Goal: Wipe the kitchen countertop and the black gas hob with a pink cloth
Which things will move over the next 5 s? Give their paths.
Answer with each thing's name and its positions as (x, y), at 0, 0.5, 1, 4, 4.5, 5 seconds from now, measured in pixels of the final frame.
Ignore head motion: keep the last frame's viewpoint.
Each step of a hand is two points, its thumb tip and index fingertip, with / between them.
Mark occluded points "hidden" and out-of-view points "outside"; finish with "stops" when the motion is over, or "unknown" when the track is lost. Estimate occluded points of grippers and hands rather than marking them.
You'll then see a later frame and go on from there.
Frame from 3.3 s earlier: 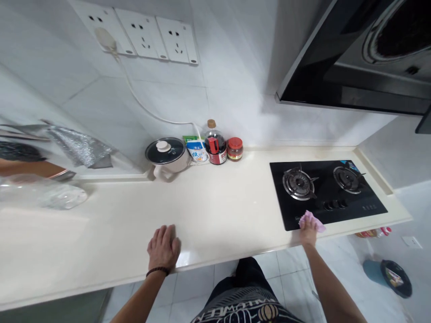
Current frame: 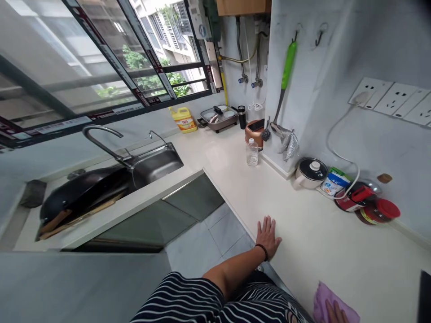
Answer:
left hand: (280, 239)/(275, 221) (274, 225)/(269, 209) (257, 226)/(258, 212) (175, 149)/(178, 149) (164, 107)/(166, 108) (175, 119)/(174, 118)

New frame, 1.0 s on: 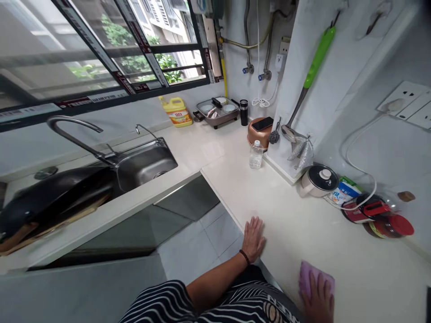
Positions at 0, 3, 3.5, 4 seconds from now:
left hand: (261, 237)/(263, 221) (169, 148)/(173, 148) (156, 97)/(157, 97) (168, 111)/(167, 111)

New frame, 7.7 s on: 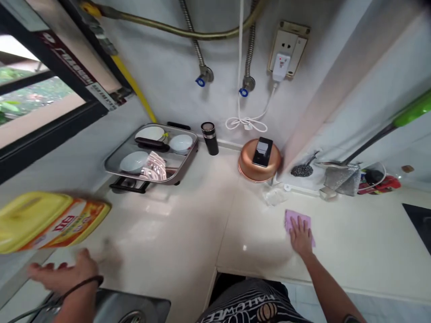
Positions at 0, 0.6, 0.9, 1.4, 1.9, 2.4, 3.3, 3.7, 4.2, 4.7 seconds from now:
pink cloth: (298, 224) (306, 208) (348, 225) (314, 241) (366, 259) (312, 253) (292, 255) (292, 211) (283, 250) (356, 260)
left hand: (97, 243)/(53, 252) (197, 251)/(196, 265) (208, 275)/(208, 294) (274, 269)/(270, 285) (263, 282)/(260, 300) (297, 247)/(299, 235) (270, 257)/(265, 240) (241, 285)/(229, 269) (246, 272)/(236, 257) (247, 263)/(238, 249)
right hand: (292, 229)/(292, 219) (300, 211)/(300, 201) (338, 222)/(340, 215) (313, 250)/(306, 237) (352, 258)/(349, 247) (308, 267)/(298, 253) (285, 275)/(277, 258) (285, 213)/(280, 204) (279, 255)/(271, 242) (347, 252)/(349, 244)

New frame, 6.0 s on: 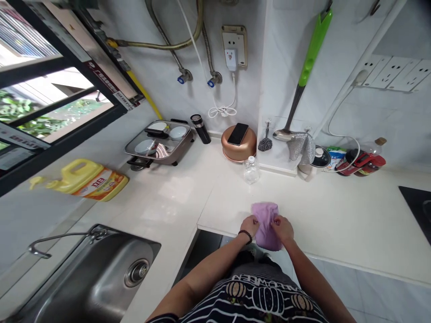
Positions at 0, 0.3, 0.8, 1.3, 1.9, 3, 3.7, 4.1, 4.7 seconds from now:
pink cloth: (266, 224) (266, 225) (269, 210) (268, 220) (269, 217) (290, 230) (306, 228) (310, 215) (323, 183)
left hand: (259, 224)/(257, 223) (258, 220)/(256, 224) (262, 206)/(260, 207) (261, 230)/(259, 231) (271, 233)/(279, 222) (293, 241)/(302, 237) (312, 242)/(318, 236) (315, 227)/(321, 221) (330, 191)/(332, 186)
right hand: (273, 222)/(274, 222) (273, 219)/(274, 216) (280, 205)/(282, 206) (279, 230)/(279, 230) (289, 241)/(290, 231) (332, 261)/(327, 251) (353, 286)/(346, 278) (356, 274)/(348, 267) (363, 271)/(356, 269)

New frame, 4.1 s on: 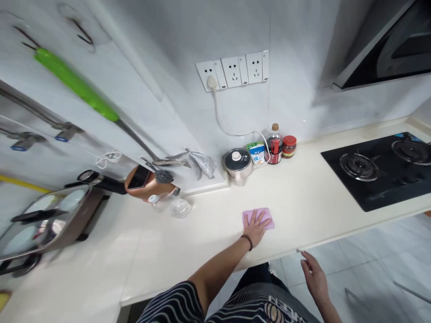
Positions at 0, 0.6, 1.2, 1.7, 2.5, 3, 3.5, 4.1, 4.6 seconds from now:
pink cloth: (258, 219) (263, 180) (281, 226) (283, 227) (278, 199) (277, 212) (277, 213) (277, 229) (281, 227)
left hand: (264, 229)/(270, 219) (271, 185)/(273, 178) (292, 236)/(290, 221) (270, 228)/(274, 227) (270, 221)/(274, 222) (268, 227)/(268, 225) (264, 220)/(265, 227) (266, 234)/(262, 238) (270, 219)/(277, 232)
right hand: (302, 261)/(300, 254) (307, 254)/(307, 252) (307, 229)/(304, 226) (290, 220)/(290, 220) (297, 219)/(298, 220) (288, 213)/(289, 210) (284, 207)/(283, 206) (295, 233)/(301, 243) (292, 221)/(292, 222)

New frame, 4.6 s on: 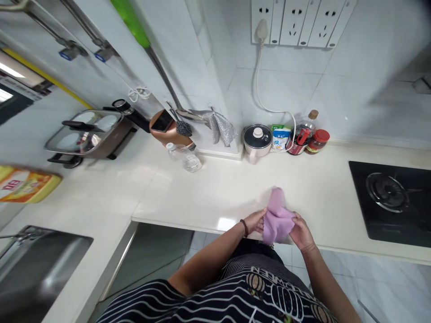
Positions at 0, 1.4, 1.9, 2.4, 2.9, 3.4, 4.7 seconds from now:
pink cloth: (277, 218) (278, 211) (267, 200) (235, 180) (266, 167) (288, 175) (289, 214)
left hand: (268, 207)/(270, 220) (265, 202)/(269, 195) (272, 210)/(278, 206) (245, 186)/(241, 175) (277, 171)/(270, 162) (294, 184)/(297, 175) (292, 230)/(299, 220)
right hand: (291, 218)/(290, 218) (291, 212)/(292, 204) (309, 233)/(316, 222) (318, 234)/(328, 225) (315, 230)/(318, 220) stops

